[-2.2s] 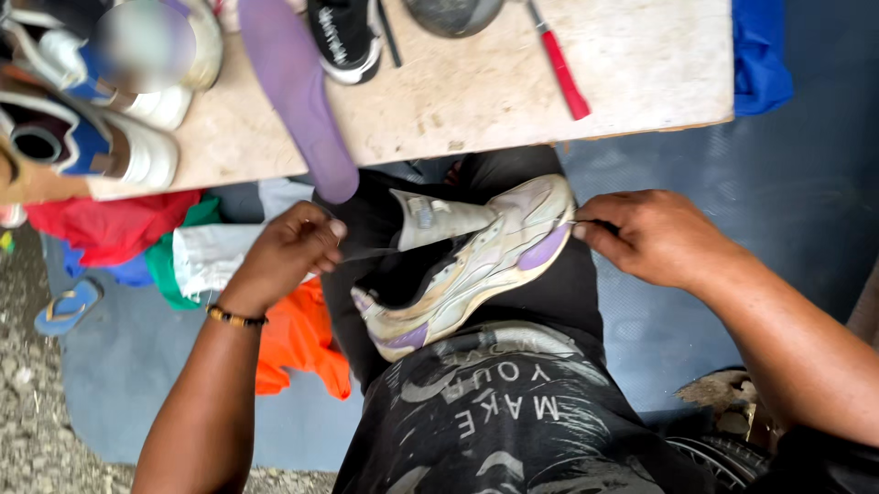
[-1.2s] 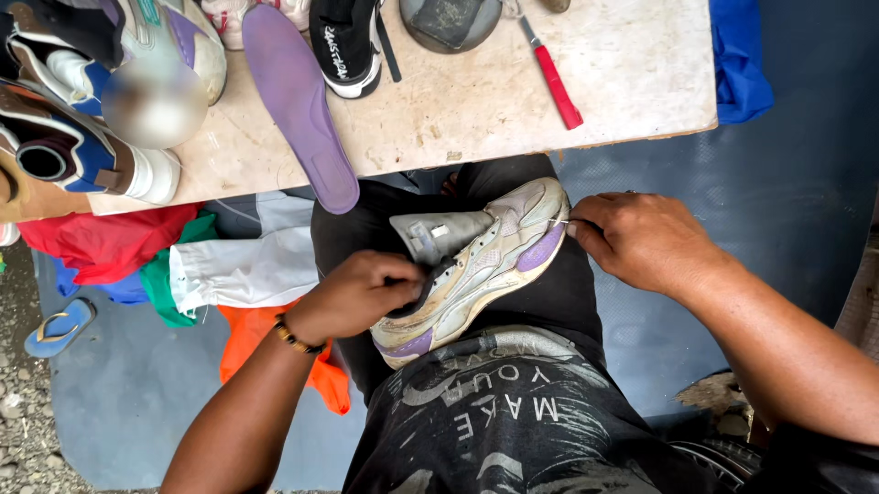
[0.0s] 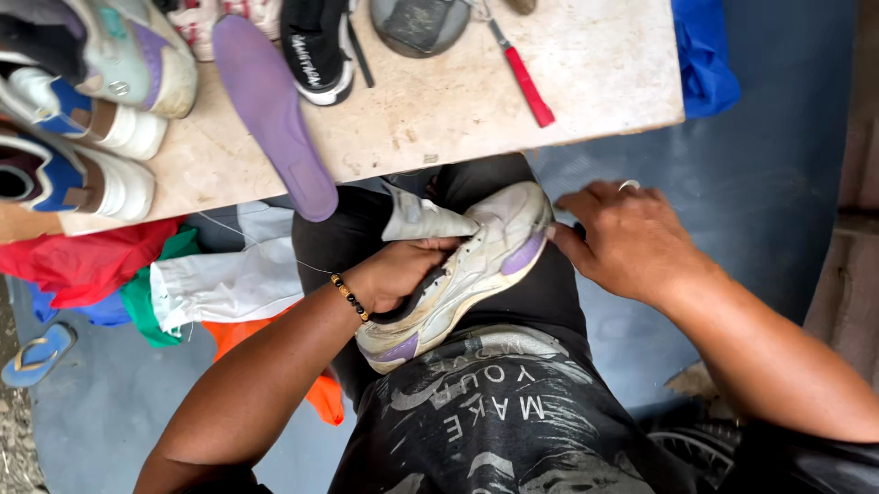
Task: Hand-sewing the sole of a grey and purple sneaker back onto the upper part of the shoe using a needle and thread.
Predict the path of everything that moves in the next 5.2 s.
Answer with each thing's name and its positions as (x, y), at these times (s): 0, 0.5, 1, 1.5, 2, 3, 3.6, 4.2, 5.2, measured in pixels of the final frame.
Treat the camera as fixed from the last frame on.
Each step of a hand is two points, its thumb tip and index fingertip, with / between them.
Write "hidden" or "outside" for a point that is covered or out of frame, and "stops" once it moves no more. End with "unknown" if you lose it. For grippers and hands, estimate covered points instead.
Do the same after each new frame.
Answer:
grey and purple sneaker: (464, 277) (469, 268) (475, 266) (468, 270) (467, 236) (438, 221) (452, 223) (457, 217) (452, 233)
sewing awl: (556, 226) (552, 215) (568, 222) (605, 212) (679, 180) (522, 151) (544, 157) stops
white sewing thread: (309, 266) (331, 245) (328, 246) (333, 242) (598, 177) (504, 141) (528, 154) (532, 162) (525, 155)
left hand: (449, 259)/(466, 248) (477, 235)/(485, 243) (462, 239)/(471, 235) (420, 262)/(430, 249) (445, 255)/(460, 231) (303, 239)/(314, 211) (363, 213)/(376, 187) (442, 181)/(456, 149) (514, 123)/(509, 121)
right hand: (553, 229)/(560, 202) (545, 215)/(579, 223) (554, 228)/(595, 231) (570, 224)/(628, 228) (685, 190)/(679, 217) (521, 158)/(517, 148) (551, 160)/(544, 151) (556, 165)/(549, 158) (545, 169)/(539, 157)

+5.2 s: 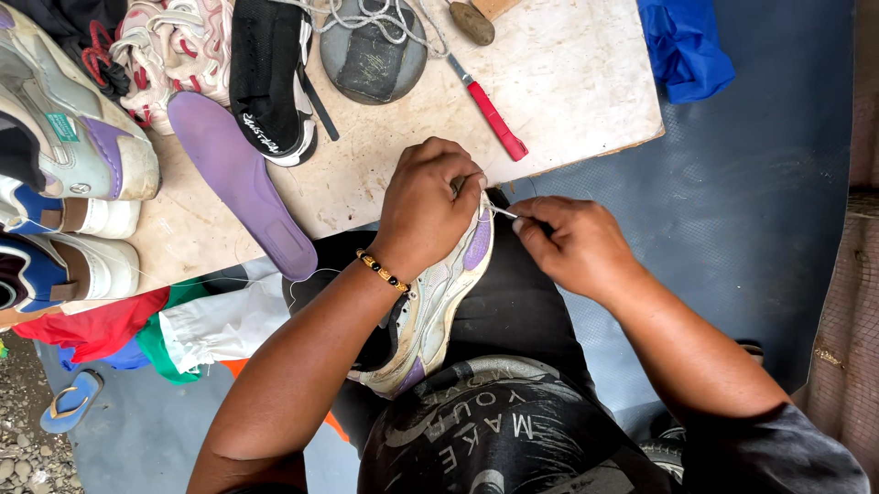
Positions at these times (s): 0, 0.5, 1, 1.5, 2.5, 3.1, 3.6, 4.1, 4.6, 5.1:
grey and purple sneaker: (431, 291) (431, 294) (433, 289) (430, 289) (431, 291) (426, 291) (430, 288) (426, 315) (409, 380) (405, 406)
sewing awl: (514, 215) (525, 194) (545, 204) (601, 190) (511, 208) (500, 214) (608, 202) (525, 266) (534, 360) (549, 365)
white sewing thread: (494, 210) (503, 192) (503, 198) (532, 205) (345, 314) (308, 323) (330, 331) (510, 252) stops
left hand: (480, 179)/(475, 177) (496, 199)/(498, 195) (492, 196)/(493, 196) (344, 255)/(350, 229) (347, 327)/(334, 338) (261, 358)/(253, 397) (291, 350)/(288, 345) (399, 412)/(397, 365) (344, 454)/(380, 409) outside/(361, 452)
right hand: (517, 223)/(510, 209) (529, 200)/(528, 187) (519, 213)/(522, 172) (589, 203)/(568, 215) (477, 237)/(526, 219) (470, 238)/(513, 228) (573, 207)/(580, 198) (500, 282)/(497, 245) (502, 385)/(500, 345) (496, 379)/(500, 347)

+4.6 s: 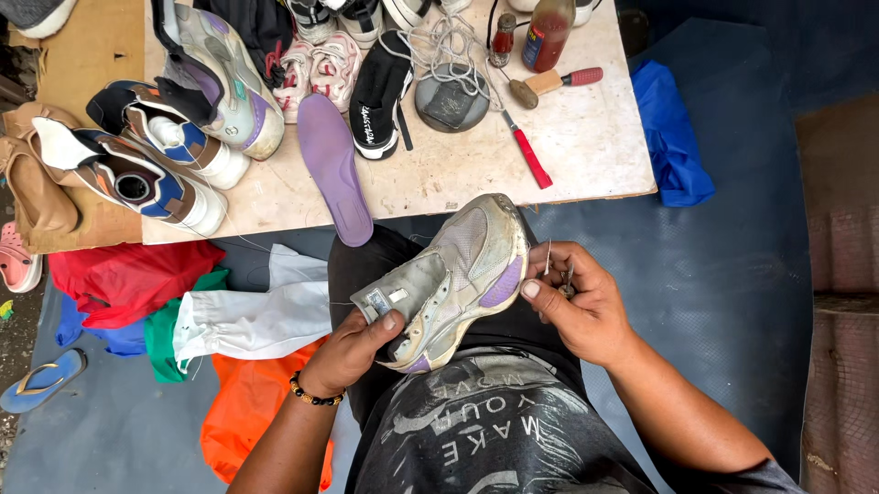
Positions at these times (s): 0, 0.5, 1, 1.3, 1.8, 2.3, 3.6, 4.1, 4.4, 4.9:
sewing awl: (552, 268) (563, 271) (556, 244) (555, 243) (599, 249) (543, 240) (533, 238) (536, 239) (529, 241) (524, 238)
left hand: (401, 306)/(426, 299) (376, 310)/(422, 289) (418, 275)/(436, 270) (474, 270)/(489, 253) (483, 250)/(491, 247) (488, 251)/(494, 254) (470, 257)/(481, 275) (468, 256)/(481, 266) (471, 268)/(484, 272) (479, 270)/(493, 277)
right hand: (526, 285)/(528, 258) (522, 280)/(528, 257) (528, 246)/(533, 237) (527, 246)/(531, 240) (582, 258)/(588, 245) (547, 244)/(531, 227) (538, 240)/(528, 237) (540, 241)/(534, 240) (541, 244)/(539, 249) (542, 246)/(543, 251)

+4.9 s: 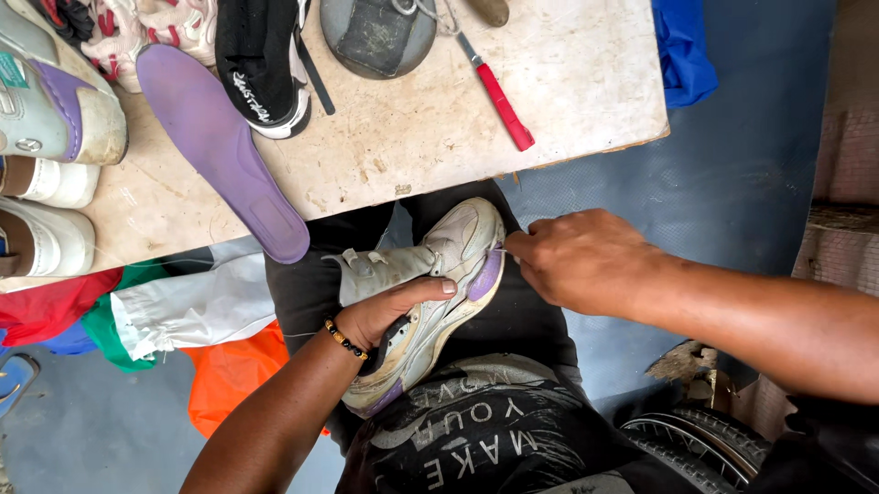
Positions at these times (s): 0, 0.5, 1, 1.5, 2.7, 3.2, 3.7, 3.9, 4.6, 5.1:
grey and purple sneaker: (430, 305) (427, 309) (427, 311) (422, 310) (414, 315) (412, 325) (428, 316) (427, 312) (428, 296) (410, 309)
sewing awl: (504, 248) (498, 248) (497, 252) (498, 250) (499, 249) (496, 249) (502, 251) (508, 252) (637, 195) (498, 234)
white sewing thread: hidden hidden hidden hidden (370, 299) (150, 341) (240, 333) (277, 333) (557, 228) (285, 325)
left hand: (450, 292)/(467, 289) (450, 290)/(459, 288) (450, 289)/(457, 289) (442, 257)/(445, 254) (346, 273)/(353, 258) (379, 308)/(390, 289) (436, 292)/(451, 299) (442, 300)/(453, 289) (412, 277)/(418, 263) (184, 354)/(220, 329)
right hand: (528, 261)/(529, 262) (514, 254)/(527, 259) (503, 251)/(503, 259) (500, 256)/(514, 251) (506, 254)/(516, 251) (504, 252)/(513, 251) (498, 257)/(516, 252) (498, 261)/(529, 252) (642, 191)/(623, 223) (464, 263)/(495, 260)

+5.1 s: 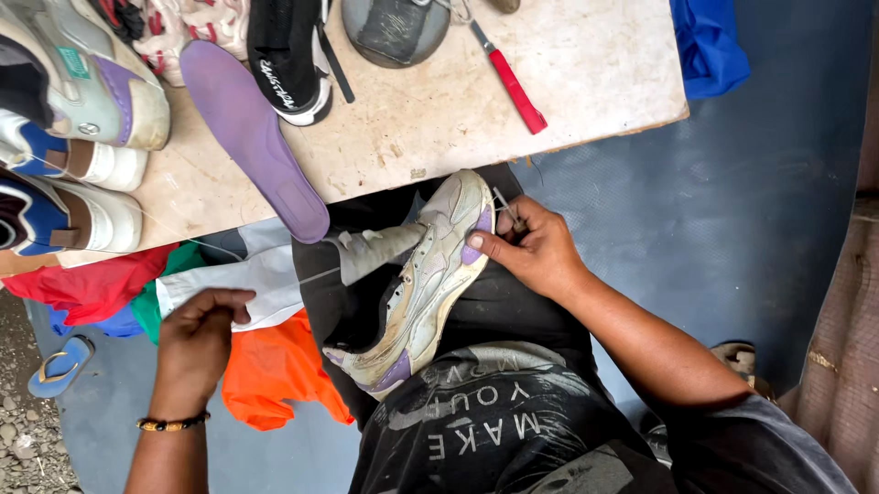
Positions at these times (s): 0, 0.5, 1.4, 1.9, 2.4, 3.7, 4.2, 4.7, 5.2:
grey and purple sneaker: (423, 281) (423, 281) (420, 279) (419, 280) (418, 284) (422, 283) (432, 282) (435, 276) (439, 288)
sewing awl: (510, 210) (517, 199) (533, 199) (569, 179) (509, 207) (521, 207) (528, 237) (524, 231) (506, 229)
white sewing thread: (302, 281) (505, 213) (318, 271) (501, 207) (501, 207) (332, 293) (315, 264) stops
left hand: (217, 320)/(249, 299) (360, 293)/(359, 262) (299, 290)/(296, 288) (347, 266)/(359, 243) (352, 256)/(364, 252) (308, 311)/(302, 333) (452, 244)/(466, 243) (460, 257)/(473, 251) (476, 262)/(484, 266)
right hand: (476, 238)/(507, 236) (528, 203)/(523, 193) (515, 211)/(508, 170) (554, 196)/(525, 232) (471, 229)/(508, 221) (493, 231)/(510, 217) (530, 253)/(512, 215) (534, 239)/(506, 217) (534, 235)/(518, 233)

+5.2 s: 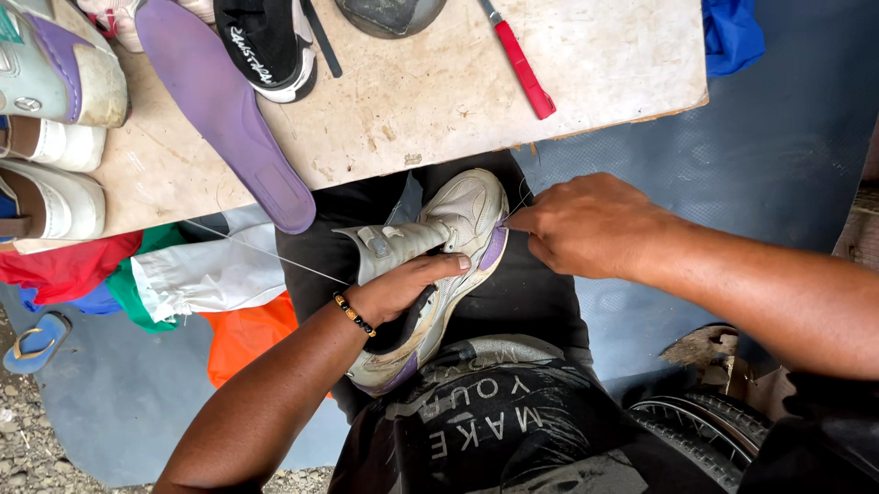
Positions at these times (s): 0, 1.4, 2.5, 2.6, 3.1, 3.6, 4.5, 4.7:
grey and purple sneaker: (431, 283) (434, 280) (418, 286) (419, 287) (421, 295) (431, 285) (428, 278) (410, 283)
sewing awl: (505, 226) (508, 229) (508, 225) (511, 225) (504, 227) (511, 231) (520, 211) (506, 207)
white sewing thread: (291, 262) (291, 262) (348, 292) (336, 289) (176, 263) (275, 290) (305, 289) (312, 274)
left hand: (470, 257)/(479, 259) (457, 259)/(466, 260) (303, 330)/(302, 318) (279, 322)/(279, 309) (361, 299)/(380, 279) (442, 252)/(457, 262) (395, 275)/(412, 253) (254, 298)/(279, 276)
right hand: (535, 235)/(517, 230) (521, 229)/(513, 233) (513, 231)/(517, 221) (514, 231)/(515, 221) (512, 233)/(521, 231) (500, 241)/(530, 233) (477, 249)/(516, 234) (463, 240)/(499, 230)

